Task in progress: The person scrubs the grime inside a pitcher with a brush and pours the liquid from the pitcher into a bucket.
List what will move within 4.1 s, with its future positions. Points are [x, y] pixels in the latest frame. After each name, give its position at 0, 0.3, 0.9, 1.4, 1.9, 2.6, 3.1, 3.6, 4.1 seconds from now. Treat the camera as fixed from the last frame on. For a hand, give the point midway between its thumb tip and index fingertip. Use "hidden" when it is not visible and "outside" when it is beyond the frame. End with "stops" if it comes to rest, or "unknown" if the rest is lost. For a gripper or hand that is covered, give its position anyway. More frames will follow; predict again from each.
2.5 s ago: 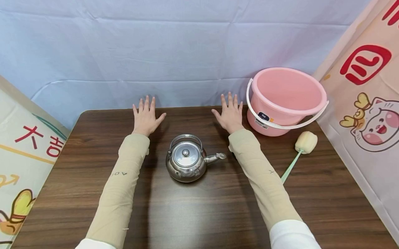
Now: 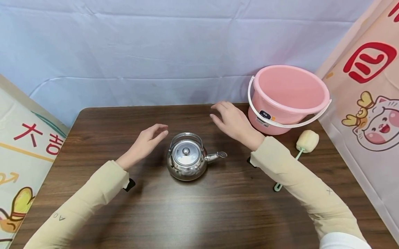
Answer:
left hand: [173, 129] [173, 132] [173, 137] [175, 140] stops
right hand: [216, 111] [214, 114] [207, 119] [199, 124] [193, 131] [187, 142] [185, 148] stops

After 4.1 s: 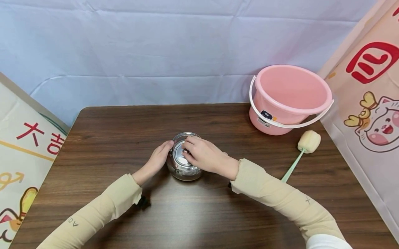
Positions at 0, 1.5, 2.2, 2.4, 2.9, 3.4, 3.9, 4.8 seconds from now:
round steel teapot lid: [185, 154] [186, 152] [186, 147] [187, 144] [192, 137] [198, 131] [204, 128] [212, 127]
right hand: [187, 151] [188, 150] [189, 144] [190, 142] [195, 135] [202, 128] [208, 124] [216, 123]

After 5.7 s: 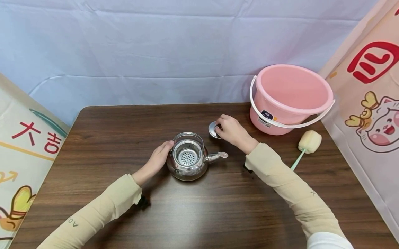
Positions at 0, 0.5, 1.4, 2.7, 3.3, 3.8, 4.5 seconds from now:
right hand: [221, 126] [221, 128] [221, 131] [219, 126] [213, 128] [207, 134] [197, 145]

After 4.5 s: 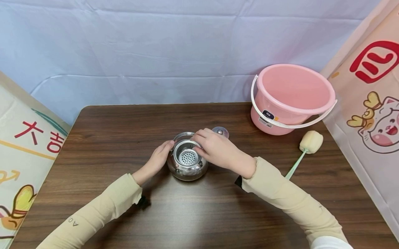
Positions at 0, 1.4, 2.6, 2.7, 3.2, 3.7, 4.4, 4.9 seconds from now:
right hand: [197, 145] [190, 163] [190, 168] [190, 168] [189, 167] [192, 165] [191, 163] [191, 161]

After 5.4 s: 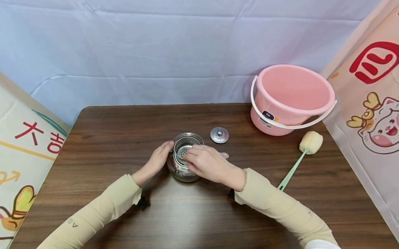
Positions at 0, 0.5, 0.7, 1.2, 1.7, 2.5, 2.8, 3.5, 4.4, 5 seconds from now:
perforated steel tea strainer: [187, 149] [188, 145] [191, 142] [196, 135] [203, 128] [217, 123] [223, 121] [233, 120] [240, 124] [240, 127]
right hand: [191, 160] [192, 155] [194, 152] [199, 145] [206, 138] [219, 131] [225, 129] [235, 127] [242, 130] [241, 131]

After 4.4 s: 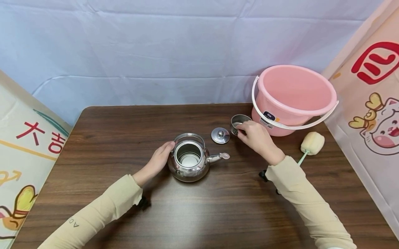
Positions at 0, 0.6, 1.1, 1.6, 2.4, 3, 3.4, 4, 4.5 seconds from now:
right hand: [243, 131] [242, 132] [242, 133] [241, 135] [243, 137] [252, 141] [259, 146] [272, 146] [282, 146]

